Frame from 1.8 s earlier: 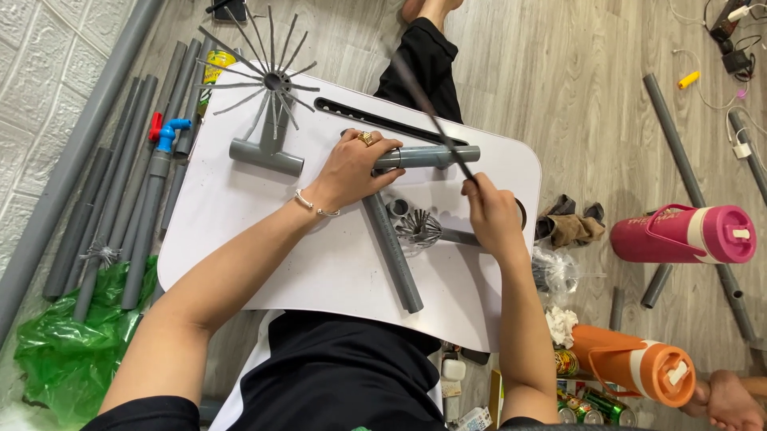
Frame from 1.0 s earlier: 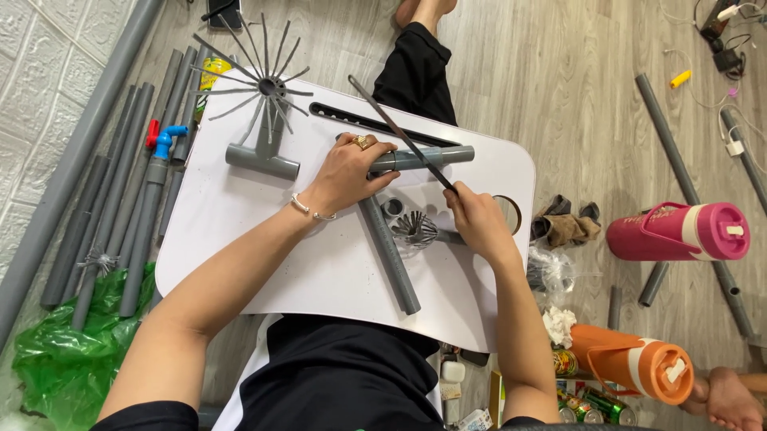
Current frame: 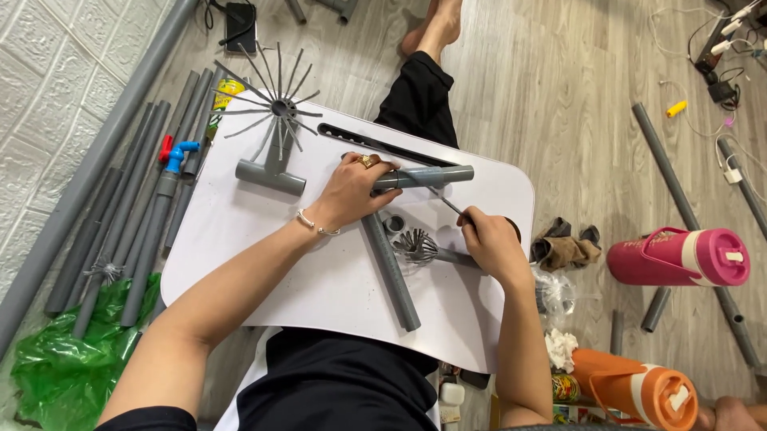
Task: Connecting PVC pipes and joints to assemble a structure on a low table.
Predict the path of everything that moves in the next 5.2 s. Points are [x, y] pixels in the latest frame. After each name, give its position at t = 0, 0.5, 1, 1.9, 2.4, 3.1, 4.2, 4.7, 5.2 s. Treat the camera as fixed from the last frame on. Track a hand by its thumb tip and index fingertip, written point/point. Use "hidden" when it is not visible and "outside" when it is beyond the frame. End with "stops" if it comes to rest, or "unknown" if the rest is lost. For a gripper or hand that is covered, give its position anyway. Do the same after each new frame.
hacksaw blade with black taped handle: [429, 188] [415, 171] [443, 156] [480, 161] [561, 197] [550, 196] [525, 202] [511, 199] [496, 202]
gray PVC pipe assembly with two tee joints: [416, 177] [415, 178] [416, 174] [416, 175] [415, 176] [415, 175] [421, 195] stops
right hand: [469, 223]/[463, 227] [457, 213]/[454, 218] [464, 207]/[455, 213] [521, 196]/[512, 184] [578, 208]/[566, 202] [590, 218]/[578, 208] [579, 212]/[562, 206] [559, 200]/[546, 202] [546, 206]/[531, 209]

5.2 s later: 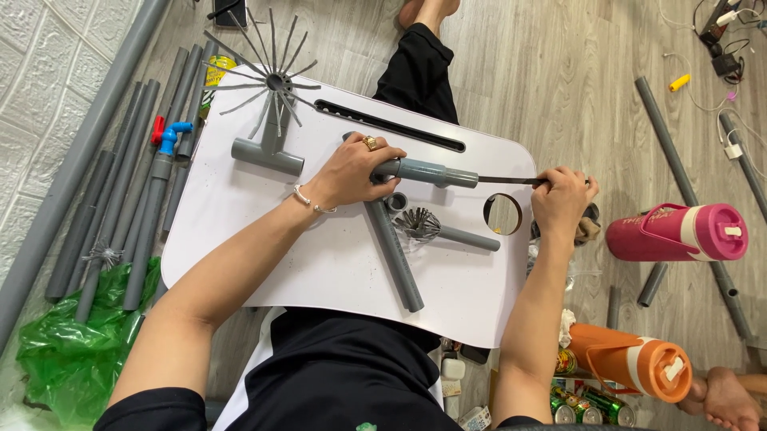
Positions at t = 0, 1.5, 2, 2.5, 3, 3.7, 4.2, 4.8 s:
right hand: [548, 183]/[533, 186] [506, 184]/[500, 185] [508, 188]/[509, 184] [502, 200]/[505, 197] [500, 196]/[509, 196] [476, 192]/[482, 186] [482, 191]/[486, 190] [480, 197]/[482, 191]

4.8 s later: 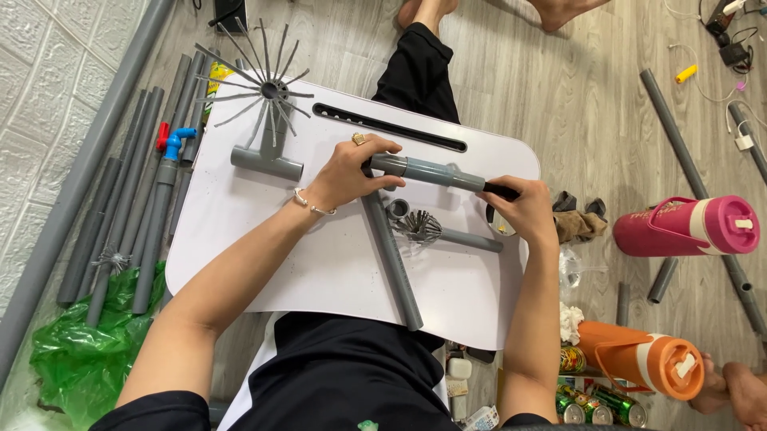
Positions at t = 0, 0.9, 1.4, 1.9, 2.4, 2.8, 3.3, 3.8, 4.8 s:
left hand: [404, 181]/[400, 150] [404, 183]/[407, 158] [400, 183]/[398, 158] [400, 185]/[399, 161] [400, 186]/[400, 163] [401, 191]/[403, 167] [403, 188]/[404, 162] [401, 186]/[400, 159] [400, 181]/[400, 155]
right hand: [483, 195]/[485, 188] [460, 193]/[460, 171] [482, 203]/[484, 177] [486, 195]/[485, 186] [480, 199]/[476, 195] [479, 215]/[470, 190] [462, 204]/[462, 188] [484, 197]/[487, 180] [520, 156]/[511, 160]

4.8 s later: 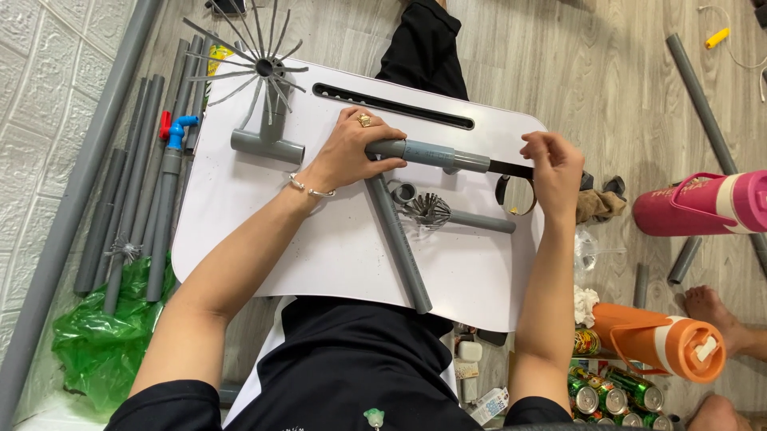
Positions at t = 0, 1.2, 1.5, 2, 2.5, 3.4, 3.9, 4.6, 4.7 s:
hacksaw blade with black taped handle: [499, 168] [495, 170] [495, 170] [494, 184] [541, 154] outside outside [665, 161] [667, 155]
gray PVC pipe assembly with two tee joints: [428, 153] [423, 153] [423, 154] [423, 155] [516, 64] [645, 91] [720, 91] [540, 130] [538, 129]
left hand: [405, 164]/[405, 138] [402, 165]/[401, 138] [404, 167]/[403, 138] [364, 138]/[370, 121] [370, 154]/[376, 142] [382, 165]/[386, 157] stops
right hand: [532, 133]/[523, 139] [572, 120]/[539, 144] [546, 125]/[520, 139] [485, 191]/[492, 202] [521, 143]/[521, 160] [563, 140]/[536, 139] [638, 150]/[609, 136] [653, 175]/[657, 152] [662, 172]/[664, 145]

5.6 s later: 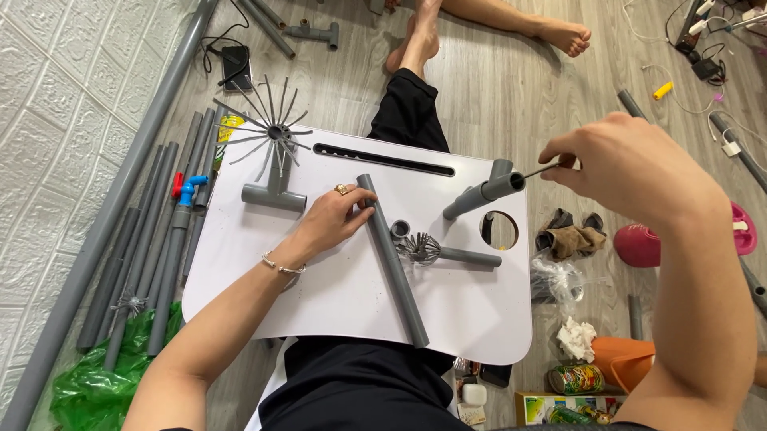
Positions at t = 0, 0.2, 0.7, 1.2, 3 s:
hacksaw blade with black taped handle: [537, 171] [515, 164] [499, 159] [494, 169] [480, 138]
gray PVC pipe assembly with two tee joints: [477, 196] [471, 194] [463, 196] [454, 203] [434, 194]
right hand: [557, 177]/[555, 166] [550, 157]/[550, 146] [531, 128]/[561, 138] [543, 127]/[558, 132] [539, 54]/[556, 66]

